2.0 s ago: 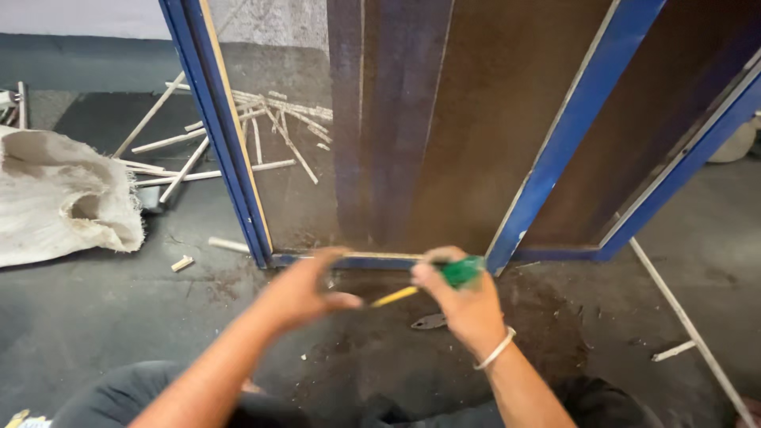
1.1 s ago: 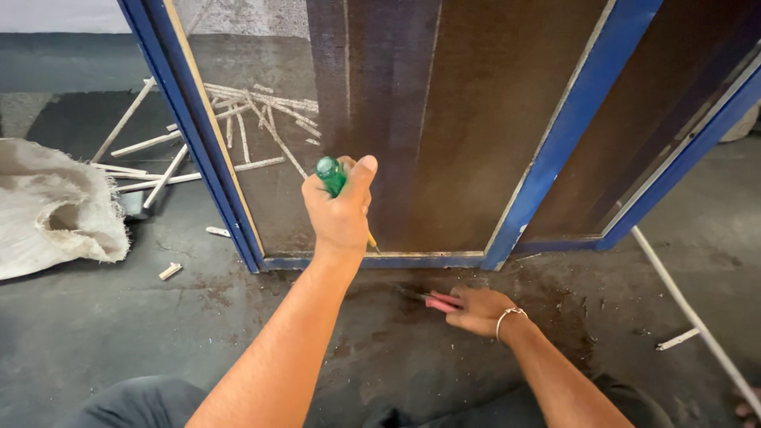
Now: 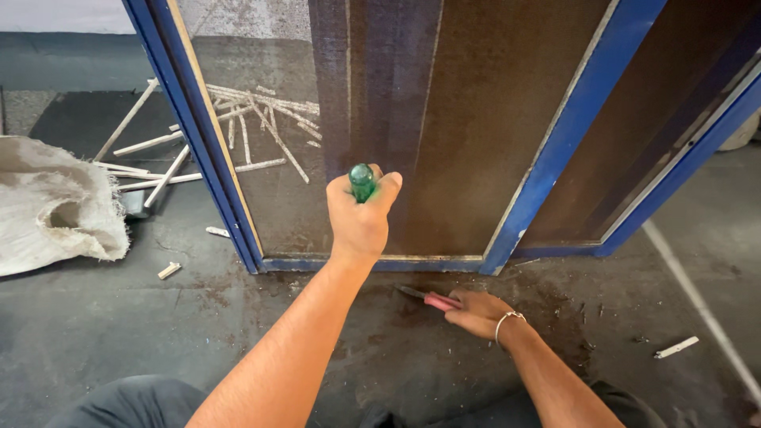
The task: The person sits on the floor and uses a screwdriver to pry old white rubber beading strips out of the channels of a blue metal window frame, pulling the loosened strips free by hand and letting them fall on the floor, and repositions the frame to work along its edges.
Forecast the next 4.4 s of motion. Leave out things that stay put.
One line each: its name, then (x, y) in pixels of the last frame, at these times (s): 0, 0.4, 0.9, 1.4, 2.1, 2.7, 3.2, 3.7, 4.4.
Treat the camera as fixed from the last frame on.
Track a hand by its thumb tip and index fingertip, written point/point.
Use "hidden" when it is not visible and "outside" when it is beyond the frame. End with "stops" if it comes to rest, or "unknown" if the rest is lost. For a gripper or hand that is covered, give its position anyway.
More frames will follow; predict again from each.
green-handled screwdriver with yellow shaft: (363, 189) (364, 178) (395, 191) (403, 181) (408, 165) (424, 163) (419, 170) (414, 180) (410, 224)
red-handled pliers: (438, 301) (439, 294) (546, 206) (608, 94) (454, 135) (487, 134) (494, 170) (511, 294) (511, 294)
left hand: (392, 176)/(368, 208) (398, 166)/(374, 196) (420, 191)/(394, 218) (419, 185)/(402, 207) (425, 172)/(412, 190) (437, 174)/(431, 185) (436, 180)/(424, 175) (338, 272)/(322, 248) (337, 269)/(323, 244)
right hand: (449, 319)/(455, 308) (452, 312)/(458, 303) (547, 242)/(549, 211) (503, 156)/(505, 133) (485, 164)/(485, 137) (518, 174)/(509, 133) (520, 210)/(525, 185) (491, 253)/(499, 230) (387, 216)/(404, 200)

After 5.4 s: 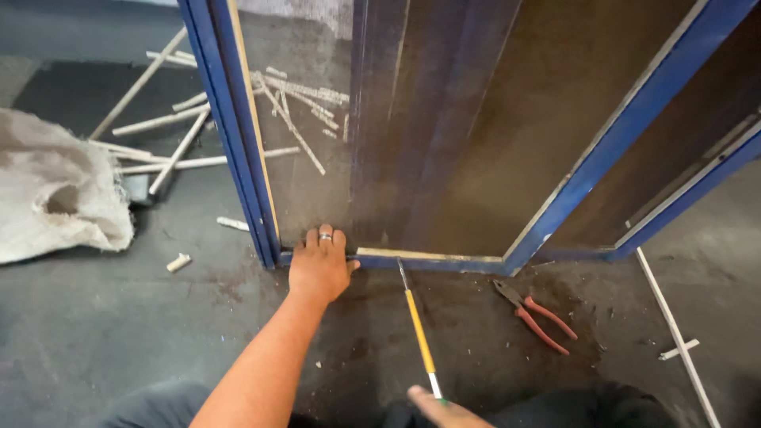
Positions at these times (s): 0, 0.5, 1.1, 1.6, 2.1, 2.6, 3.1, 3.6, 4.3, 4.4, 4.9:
green-handled screwdriver with yellow shaft: (426, 354) (494, 304) (503, 311) (555, 289) (553, 286) (494, 246) (505, 230) (496, 203) (513, 202) (511, 194) (502, 175)
red-handled pliers: (530, 313) (530, 313) (530, 313) (530, 313) (530, 313) (530, 313) (546, 313) (635, 238) (688, 198) outside (646, 180)
left hand: (355, 266)/(336, 237) (360, 260)/(349, 249) (362, 255)/(353, 252) (362, 258)/(350, 252) (359, 256)/(349, 251) (495, 262)/(480, 215) (555, 245)/(523, 257) (545, 224)/(518, 235) (552, 229)/(532, 234) (547, 221)/(528, 228) (538, 199)/(520, 208)
right hand: (422, 414)/(414, 388) (542, 347)/(514, 337) (546, 352)/(537, 345) (598, 309)/(599, 289) (588, 302)/(589, 280) (521, 219)/(534, 225) (533, 316)/(562, 274) (611, 251)/(620, 233) (666, 213)/(644, 171) (709, 158)/(719, 119) (636, 196)/(620, 160)

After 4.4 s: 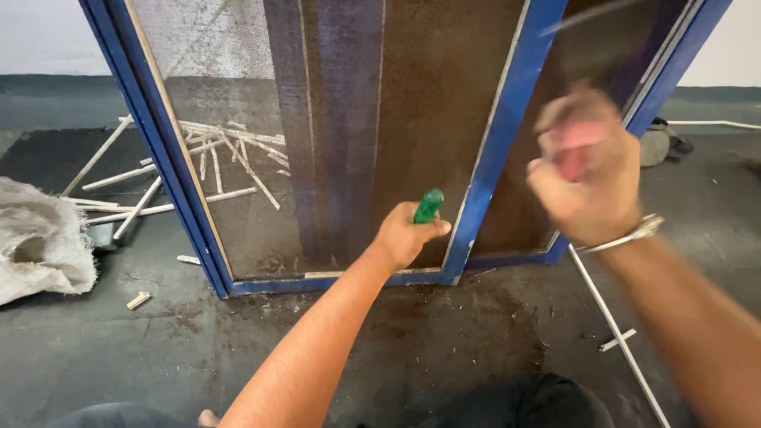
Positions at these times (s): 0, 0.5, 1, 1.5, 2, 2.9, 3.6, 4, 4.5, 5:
green-handled screwdriver with yellow shaft: (427, 210) (419, 195) (420, 192) (405, 203) (395, 192) (407, 302) (454, 313) (465, 291) (444, 343) (470, 331)
red-handled pliers: (580, 125) (455, 178) (460, 156) (505, 309) (486, 325) stops
white rubber beading strip: (331, 275) (331, 275) (331, 275) (331, 275) (331, 275) (331, 275) (331, 275) (331, 275) (331, 275) (354, 259)
left hand: (446, 228)/(434, 236) (439, 211)/(427, 220) (438, 212)/(427, 219) (335, 275)/(321, 261) (324, 292)/(297, 262) (321, 296)/(298, 262) (322, 298)/(298, 260) (322, 299)/(296, 257) (322, 296)/(296, 261) (312, 264)/(295, 264)
right hand: (507, 159)/(503, 130) (494, 197)/(479, 170) (470, 182)/(471, 167) (515, 328)/(503, 303) (395, 163)/(411, 121) (399, 326)/(410, 307) (468, 337)/(467, 304) (489, 317)/(473, 287) (459, 377)/(461, 347) (503, 362)/(495, 333)

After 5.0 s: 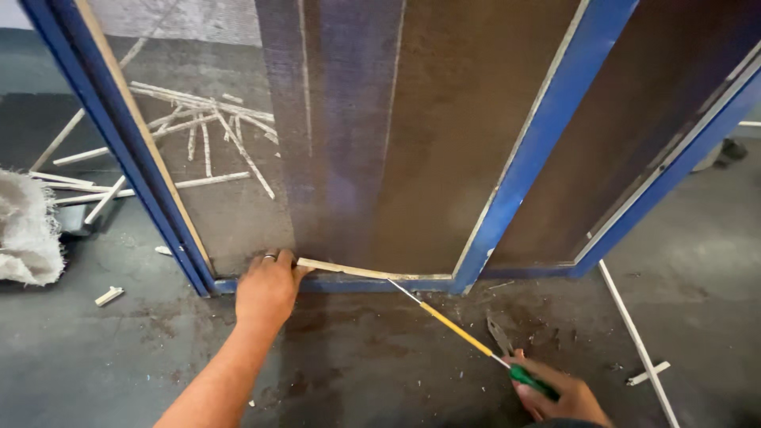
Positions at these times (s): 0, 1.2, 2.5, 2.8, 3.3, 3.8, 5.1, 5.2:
green-handled screwdriver with yellow shaft: (482, 348) (477, 305) (461, 291) (470, 290) (562, 296) (468, 295) (449, 285) (417, 287)
blue metal window frame with mesh: (339, 145) (256, 150) (218, 152) stops
white rubber beading strip: (354, 271) (308, 288) (383, 268) (416, 280) (406, 316) (318, 374) (101, 248) (101, 248)
left hand: (308, 267)/(288, 266) (248, 280)/(236, 273) (387, 295)/(394, 247) (400, 300)/(420, 264) (398, 341)/(405, 314) (293, 365)/(290, 363) (338, 318)/(333, 261) (418, 325)/(413, 264)
right hand: (518, 390)/(510, 354) (504, 325)/(513, 309) (483, 297)/(484, 284) (492, 296)/(495, 283) (589, 309)/(583, 289) (505, 302)/(504, 290) (459, 257)/(461, 245) (418, 238)/(437, 199)

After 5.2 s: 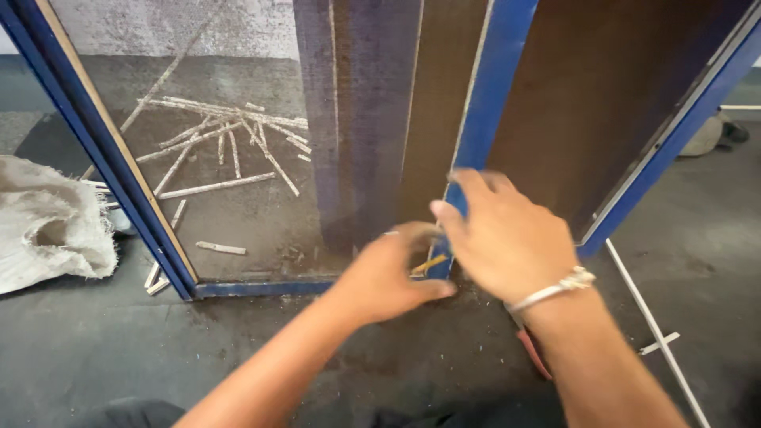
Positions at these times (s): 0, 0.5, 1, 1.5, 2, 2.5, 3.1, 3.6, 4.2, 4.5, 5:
green-handled screwdriver with yellow shaft: (438, 260) (416, 204) (434, 206) (414, 195) (440, 204) (435, 191) (432, 183) (428, 183) (428, 203) (425, 210) (420, 201)
red-handled pliers: (529, 345) (529, 345) (528, 335) (636, 200) (660, 73) (505, 156) (635, 29) (467, 151) (511, 205) (560, 327) (533, 338)
left hand: (441, 291)/(433, 241) (452, 207)/(431, 228) (465, 210)/(453, 230) (445, 202)/(427, 220) (466, 209)/(454, 228) (459, 199)/(449, 217) (454, 194)/(443, 212) (449, 190)/(441, 203) (443, 220)/(430, 205) (365, 295)/(356, 276) (372, 288)/(357, 267)
right hand: (439, 210)/(453, 178) (525, 341)/(522, 299) (515, 351)/(532, 346) (615, 218)/(617, 206) (555, 122)/(559, 91) (494, 176)/(498, 154) (504, 115)/(513, 106) (494, 167)/(484, 145) (515, 234)/(519, 214) (559, 334)/(562, 324) (399, 136)/(420, 119)

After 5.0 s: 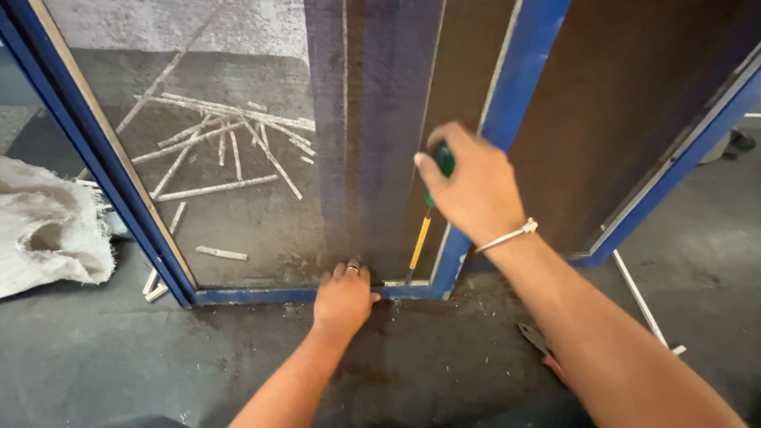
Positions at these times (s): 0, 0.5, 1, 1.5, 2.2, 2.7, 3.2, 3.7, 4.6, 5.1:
green-handled screwdriver with yellow shaft: (430, 210) (432, 251) (430, 331) (424, 390) (503, 341) (504, 323) (540, 320) (514, 289) (494, 269) (460, 269)
right hand: (416, 149)/(438, 131) (417, 219)/(438, 216) (428, 376)/(438, 353) (519, 376)/(521, 342) (541, 410)/(534, 356) (545, 346)/(538, 319) (598, 353)/(592, 330) (554, 305)/(542, 282) (552, 282)/(517, 257) (493, 275)/(492, 269)

